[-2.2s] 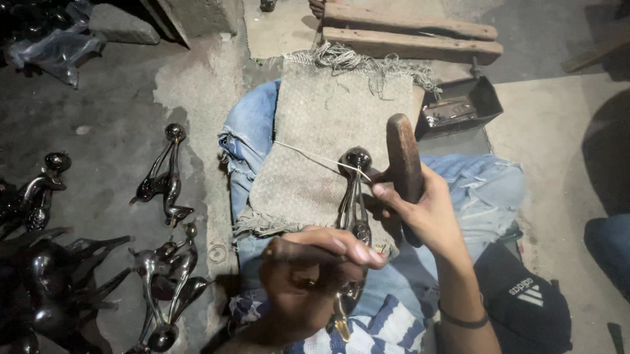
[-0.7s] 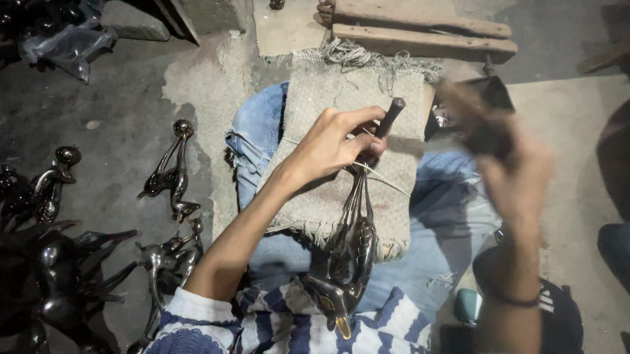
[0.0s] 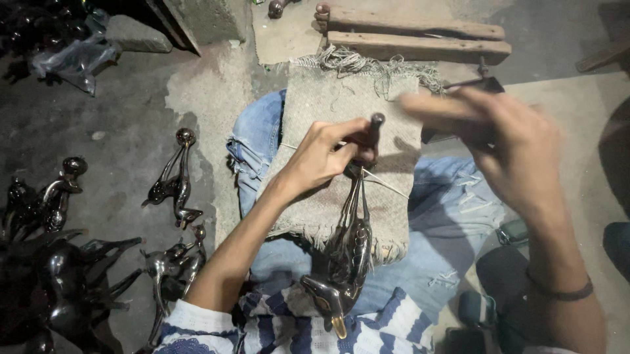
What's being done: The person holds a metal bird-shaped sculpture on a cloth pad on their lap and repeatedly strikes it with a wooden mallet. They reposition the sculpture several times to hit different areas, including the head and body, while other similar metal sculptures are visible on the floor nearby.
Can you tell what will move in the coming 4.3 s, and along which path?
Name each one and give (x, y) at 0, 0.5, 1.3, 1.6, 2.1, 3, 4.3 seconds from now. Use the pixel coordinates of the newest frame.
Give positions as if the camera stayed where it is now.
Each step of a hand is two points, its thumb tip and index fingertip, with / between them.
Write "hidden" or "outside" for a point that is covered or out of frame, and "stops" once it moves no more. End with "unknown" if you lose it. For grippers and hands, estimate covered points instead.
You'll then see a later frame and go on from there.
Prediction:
wooden stick mallet: (455, 116) (465, 84) (435, 73) (406, 88) (392, 87) (429, 257) (340, 264)
dark metal chisel: (374, 136) (364, 127) (365, 123) (365, 125) (369, 121) (263, 245) (241, 212)
dark metal sculpture with ball base and gold beak: (349, 248) (349, 248) (349, 248) (349, 248) (349, 248) (349, 248) (309, 222)
left hand: (359, 145)/(376, 133) (357, 141)/(366, 132) (358, 138)/(365, 127) (356, 137)/(366, 129) (361, 138)/(372, 119) (310, 258)/(299, 241) (265, 223)/(255, 210)
right hand: (476, 136)/(469, 95) (446, 102)/(444, 65) (457, 95)/(449, 44) (440, 94)/(426, 62) (432, 97)/(404, 58) (392, 289)/(396, 243) (347, 283)/(353, 247)

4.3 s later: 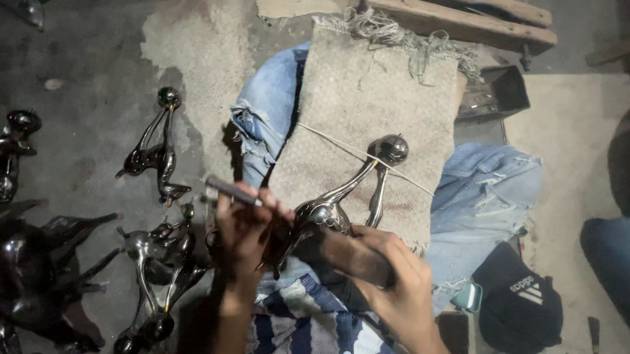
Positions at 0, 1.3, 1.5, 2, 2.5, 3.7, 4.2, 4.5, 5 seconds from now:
wooden stick mallet: (346, 256) (465, 206) (478, 203) (468, 198) (519, 200) (559, 186) (470, 221) (471, 228) (358, 264)
dark metal chisel: (241, 196) (428, 144) (435, 151) (439, 159) (436, 159) (416, 143) (217, 159) (196, 190) (229, 262)
dark metal sculpture with ball base and gold beak: (325, 216) (381, 253) (381, 253) (381, 253) (381, 253) (381, 253) (381, 253) (381, 253) (359, 244)
left hand: (269, 209)/(256, 193) (405, 154)/(448, 136) (410, 160)/(455, 139) (420, 174)/(455, 157) (412, 161)/(452, 151) (386, 138)/(416, 143) (234, 189)/(230, 170) (221, 206)/(204, 186) (291, 256)/(266, 241)
right hand: (352, 275)/(362, 239) (431, 214)/(446, 203) (440, 218)/(450, 206) (437, 215)/(453, 204) (465, 206)/(520, 196) (505, 182)/(545, 150) (433, 231)/(453, 211) (425, 241)/(438, 225) (342, 278)/(356, 248)

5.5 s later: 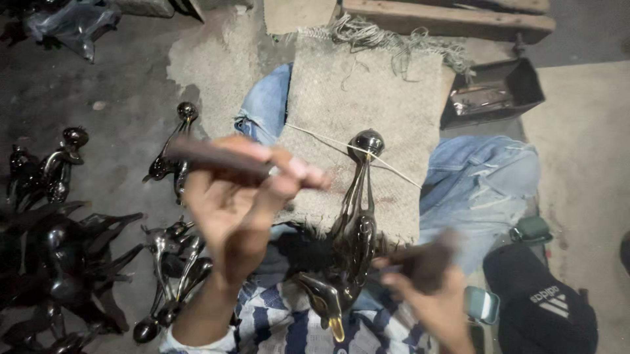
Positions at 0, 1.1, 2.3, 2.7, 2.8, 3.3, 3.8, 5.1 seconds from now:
wooden stick mallet: (428, 264) (527, 221) (482, 178) (507, 187) (467, 193) (523, 180) (558, 112) (464, 79)
dark metal chisel: (234, 162) (410, 126) (433, 140) (425, 147) (419, 139) (369, 88) (409, 116) (388, 109)
left hand: (284, 201)/(284, 190) (402, 147)/(421, 119) (405, 150)/(440, 131) (401, 155)/(429, 146) (397, 151)/(426, 144) (375, 120)/(376, 101) (391, 125)/(421, 110) (379, 120)/(386, 122)
right hand: (391, 281)/(399, 266) (469, 195)/(481, 202) (453, 201)/(521, 157) (450, 209)/(502, 176) (440, 221)/(484, 181) (472, 195)/(504, 178) (517, 152)/(542, 132) (508, 103)/(504, 58)

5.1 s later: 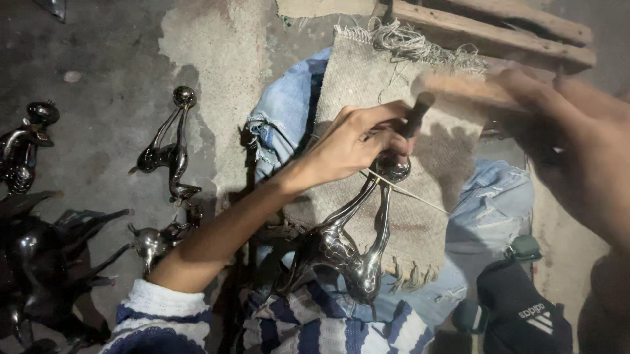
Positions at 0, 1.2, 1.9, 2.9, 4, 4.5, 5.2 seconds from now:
wooden stick mallet: (497, 103) (474, 22) (434, 28) (450, 64) (498, 45) (464, 25) (463, 56)
dark metal chisel: (413, 123) (374, 122) (369, 109) (405, 122) (407, 123) (390, 121) (356, 118)
left hand: (403, 134)/(409, 136) (375, 138)/(379, 137) (383, 126)/(382, 112) (411, 138)/(410, 133) (410, 143)/(414, 132) (399, 136)/(396, 134) (369, 131)/(367, 117)
right hand: (539, 134)/(545, 89) (445, 62)/(441, 10) (438, 87)/(456, 12) (449, 104)/(446, 45) (473, 105)/(471, 65) (467, 86)/(463, 31) (463, 119)/(463, 54)

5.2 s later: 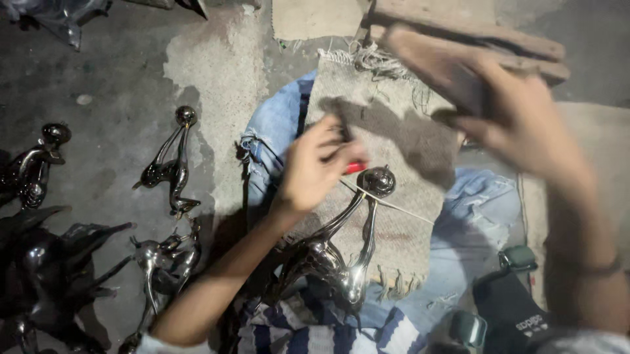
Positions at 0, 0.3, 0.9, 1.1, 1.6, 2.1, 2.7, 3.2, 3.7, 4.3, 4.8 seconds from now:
wooden stick mallet: (443, 74) (427, 261) (307, 333) (305, 334) (298, 334) (289, 334) (488, 237) (521, 240) (475, 245) (499, 237) (477, 217)
dark metal chisel: (345, 133) (243, 227) (190, 311) (214, 301) (283, 273) (394, 131) (441, 192) (447, 202) (445, 206) (439, 188) (443, 187)
dark metal sculpture with ball base and gold beak: (321, 258) (321, 258) (329, 266) (338, 274) (351, 275) (322, 270) (337, 269) stops
left hand: (356, 145)/(355, 132) (256, 225)/(250, 216) (256, 301)/(246, 281) (294, 322)/(290, 305) (322, 280)/(326, 264) (402, 159)/(399, 147) (425, 189)/(461, 182) (418, 196)/(464, 197) (421, 204)/(470, 201) (419, 195)/(458, 181) (417, 195)/(458, 183)
right hand: (448, 132)/(444, 72) (429, 286)/(405, 258) (337, 316)/(336, 300) (317, 310)/(313, 292) (335, 328)/(323, 310) (319, 338)/(315, 276) (449, 238)/(466, 228) (470, 244)/(506, 227) (444, 256)/(474, 235) (459, 242)/(494, 229) (444, 232)/(482, 202)

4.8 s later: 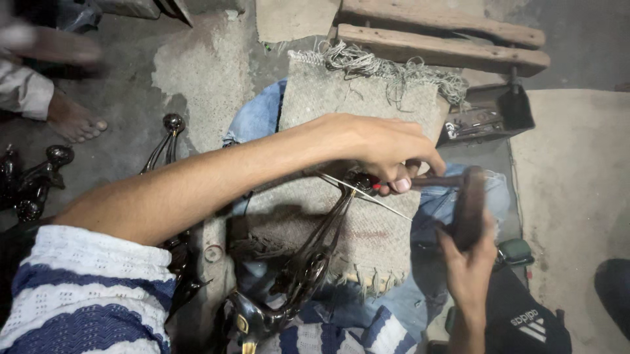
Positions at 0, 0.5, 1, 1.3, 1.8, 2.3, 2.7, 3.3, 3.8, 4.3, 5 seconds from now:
wooden stick mallet: (468, 211) (508, 157) (531, 153) (511, 178) (509, 210) (494, 205) (543, 189) (543, 126) (526, 111) (522, 133) (508, 206)
dark metal chisel: (428, 182) (420, 152) (414, 146) (419, 153) (424, 177) (429, 171) (433, 175) (415, 149) (400, 141) (414, 146) (434, 189)
left hand: (402, 191)/(444, 178) (396, 160)/(434, 145) (396, 159)/(415, 141) (397, 162)/(431, 139) (399, 171)/(438, 165) (407, 182)/(441, 164) (406, 182)/(445, 171) (394, 157)/(419, 140) (378, 156)/(400, 133) (383, 154)/(419, 130) (405, 179)/(434, 183)
right hand: (436, 228)/(472, 195) (471, 182)/(500, 154) (499, 172)/(521, 119) (477, 190)/(506, 153) (474, 226)/(524, 186) (454, 219)/(489, 194) (486, 201)/(531, 185) (493, 153)/(523, 105) (488, 143)/(496, 107) (501, 163)/(522, 109) (500, 216)/(531, 188)

